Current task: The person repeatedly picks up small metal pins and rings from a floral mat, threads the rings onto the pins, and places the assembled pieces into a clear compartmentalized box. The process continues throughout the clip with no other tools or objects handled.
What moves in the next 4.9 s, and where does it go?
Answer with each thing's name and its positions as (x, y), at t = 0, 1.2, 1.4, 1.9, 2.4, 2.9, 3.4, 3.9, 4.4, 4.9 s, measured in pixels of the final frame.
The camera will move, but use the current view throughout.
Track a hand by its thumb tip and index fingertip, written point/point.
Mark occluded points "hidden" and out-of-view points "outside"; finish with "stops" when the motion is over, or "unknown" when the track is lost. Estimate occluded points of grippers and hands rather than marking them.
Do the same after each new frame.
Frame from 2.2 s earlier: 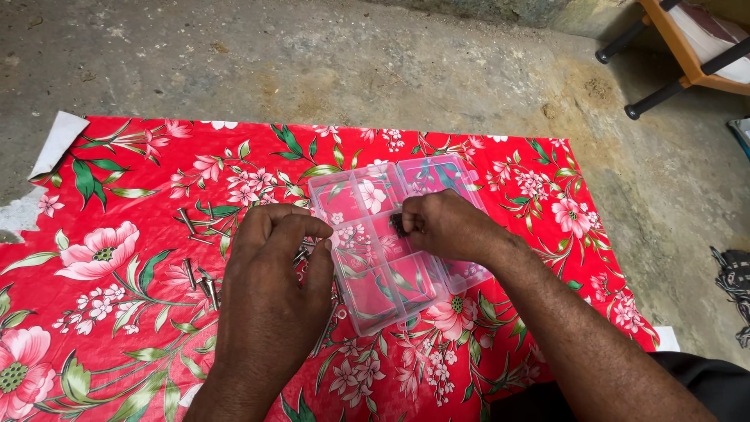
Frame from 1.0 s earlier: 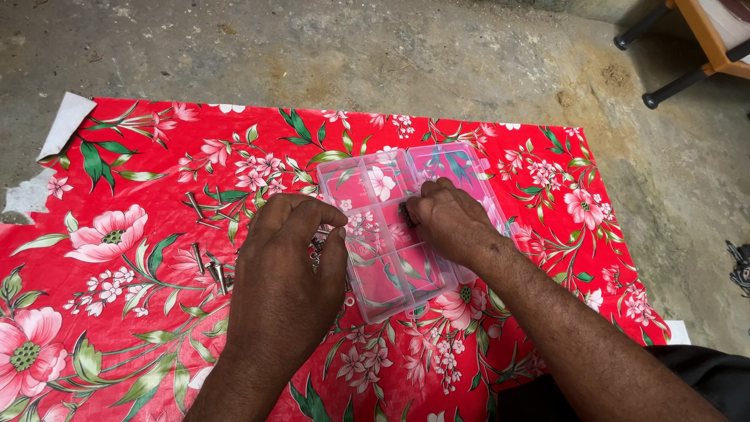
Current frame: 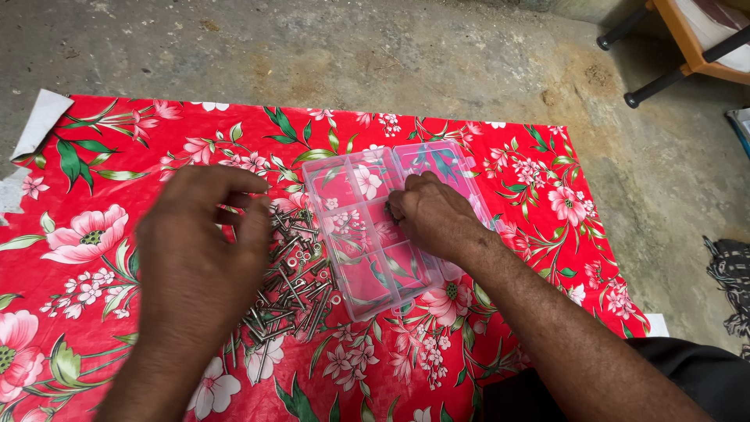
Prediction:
left hand: (260, 204)/(255, 192) (187, 297)/(188, 269) (212, 299)/(223, 275) (218, 279)/(225, 243) (251, 286)/(260, 228) (281, 293)/(284, 261) (284, 289)/(292, 262) (282, 288)/(285, 264) (272, 279)/(276, 262) (283, 277)/(276, 269)
right hand: (404, 219)/(401, 214) (332, 349)/(298, 311) (349, 320)/(312, 272) (336, 335)/(294, 282) (331, 327)/(323, 262) (335, 345)/(302, 284) (333, 342)/(310, 293) (337, 328)/(318, 292) (339, 282)/(327, 259) (342, 277)/(331, 260)

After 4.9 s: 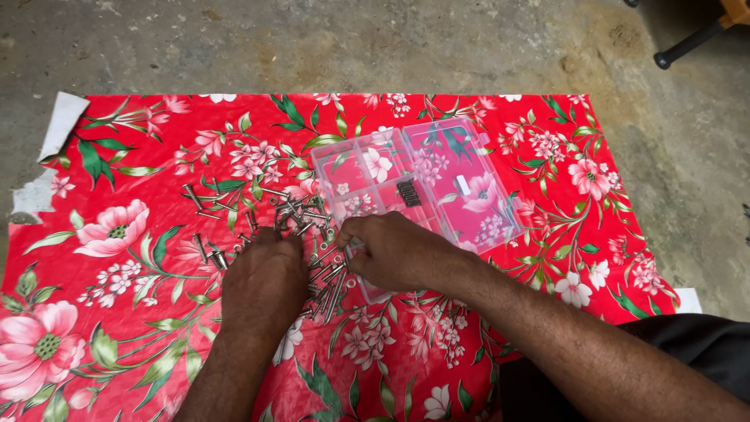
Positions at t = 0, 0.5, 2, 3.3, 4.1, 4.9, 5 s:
small metal pin: (349, 251) (349, 252) (311, 222) (321, 222) (324, 209) (334, 210) (332, 214)
small metal ring: hidden hidden (303, 221) hidden (324, 207) (333, 210) hidden
left hand: (297, 263)/(291, 256) (300, 274)/(298, 255) (292, 223)/(300, 218) (331, 246)/(325, 205) (330, 237)/(324, 219) (334, 242)/(325, 203) (333, 240)/(324, 203)
right hand: (353, 262)/(343, 246) (353, 263)/(343, 248) (323, 240)/(315, 223) (330, 229)/(330, 234) (345, 214)/(332, 210) (345, 210)/(327, 200) (349, 211)/(334, 216)

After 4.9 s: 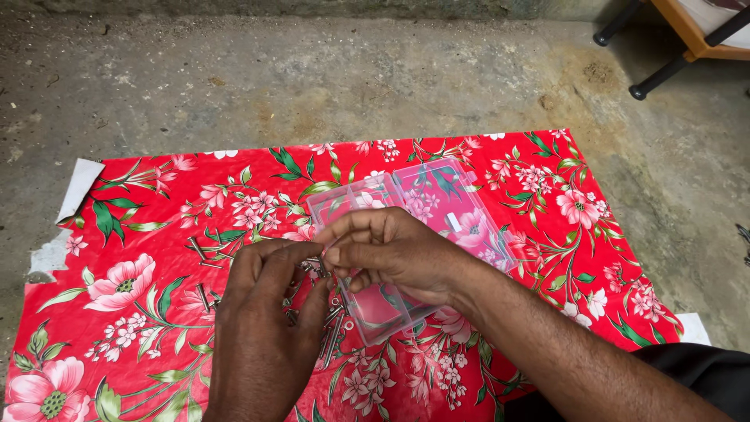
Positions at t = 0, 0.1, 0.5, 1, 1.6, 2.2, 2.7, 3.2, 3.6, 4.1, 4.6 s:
left hand: (324, 284)/(315, 247) (323, 282)/(313, 248) (324, 283)/(314, 251) (321, 277)/(313, 250) (323, 280)/(313, 251) (312, 269)/(313, 253) (320, 272)/(316, 252) (316, 270)/(315, 249) (317, 273)/(316, 251) (319, 277)/(317, 252) (313, 267)/(317, 240)
right hand: (335, 253)/(318, 244) (338, 253)/(325, 259) (333, 258)/(327, 269) (335, 258)/(330, 269) (332, 259)/(326, 267) (332, 268)/(326, 264) (334, 269)/(320, 261) (334, 270)/(326, 278) (336, 273)/(333, 269) (329, 277)/(336, 267) (332, 265)/(321, 269)

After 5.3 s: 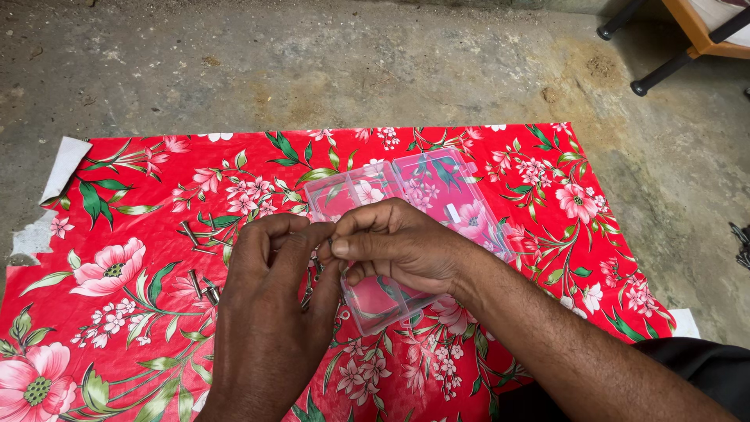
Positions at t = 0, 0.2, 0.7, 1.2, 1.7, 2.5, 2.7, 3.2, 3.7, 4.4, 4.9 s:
small metal pin: (330, 241) (327, 244) (332, 228) (394, 164) (401, 216) (401, 223) stops
small metal ring: (329, 241) (326, 244) (331, 228) (393, 164) (400, 216) hidden hidden hidden hidden hidden hidden
left hand: (338, 268)/(329, 227) (337, 269)/(329, 229) (335, 269)/(319, 219) (321, 261)/(314, 218) (313, 258)/(310, 228) (314, 257)/(314, 239) stops
right hand: (348, 242)/(338, 248) (337, 244)/(335, 245) (352, 230)/(331, 208) (405, 165)/(390, 156) (410, 217)/(403, 211) (412, 234)/(399, 220) (409, 240)/(398, 219) (412, 232)/(393, 215) (410, 231)/(391, 215) (411, 246)/(411, 226) (411, 247)/(411, 225)

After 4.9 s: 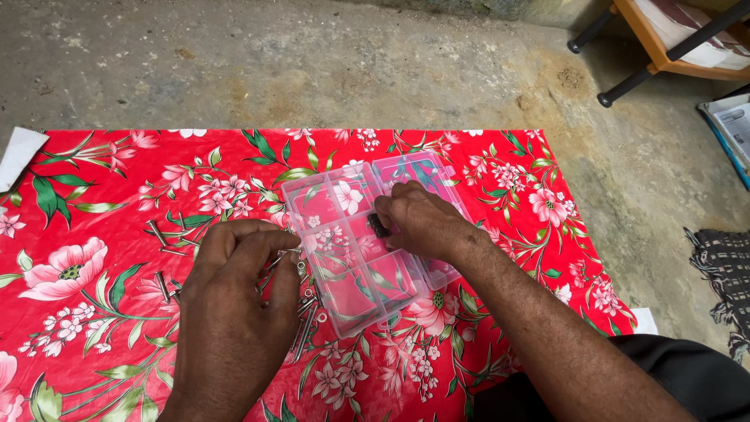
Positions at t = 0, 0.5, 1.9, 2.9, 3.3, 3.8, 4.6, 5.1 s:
left hand: (290, 261)/(290, 243) (290, 261)/(290, 243) (294, 261)/(293, 245) (291, 261)/(291, 247) (292, 260)/(292, 247) (293, 262)/(291, 248) (291, 261)/(291, 250) (222, 228)/(212, 229)
right hand: (391, 249)/(392, 227) (391, 245)/(389, 227) (382, 245)/(376, 246) (386, 247)/(378, 246) (392, 238)/(380, 235) (393, 236)/(377, 221) (393, 240)/(379, 228) (376, 211)/(372, 200)

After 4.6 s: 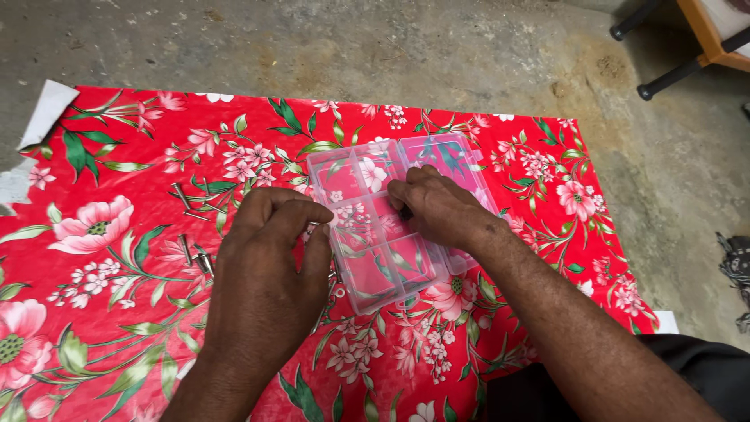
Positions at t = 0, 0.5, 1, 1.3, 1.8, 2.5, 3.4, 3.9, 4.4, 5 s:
left hand: (320, 231)/(321, 219) (254, 192)/(244, 192) (203, 253)/(210, 238) (184, 291)/(188, 259) (186, 290)/(183, 262) (205, 323)/(257, 268) (269, 270)/(270, 230) (290, 248)/(294, 226) (289, 253)/(294, 231) (300, 242)/(294, 221)
right hand: (416, 220)/(402, 206) (404, 188)/(400, 176) (360, 247)/(330, 236) (337, 318)/(281, 296) (336, 296)/(310, 288) (343, 280)/(315, 268) (342, 290)/(316, 272) (362, 243)/(351, 235) (365, 244)/(355, 239) (360, 244)/(353, 241)

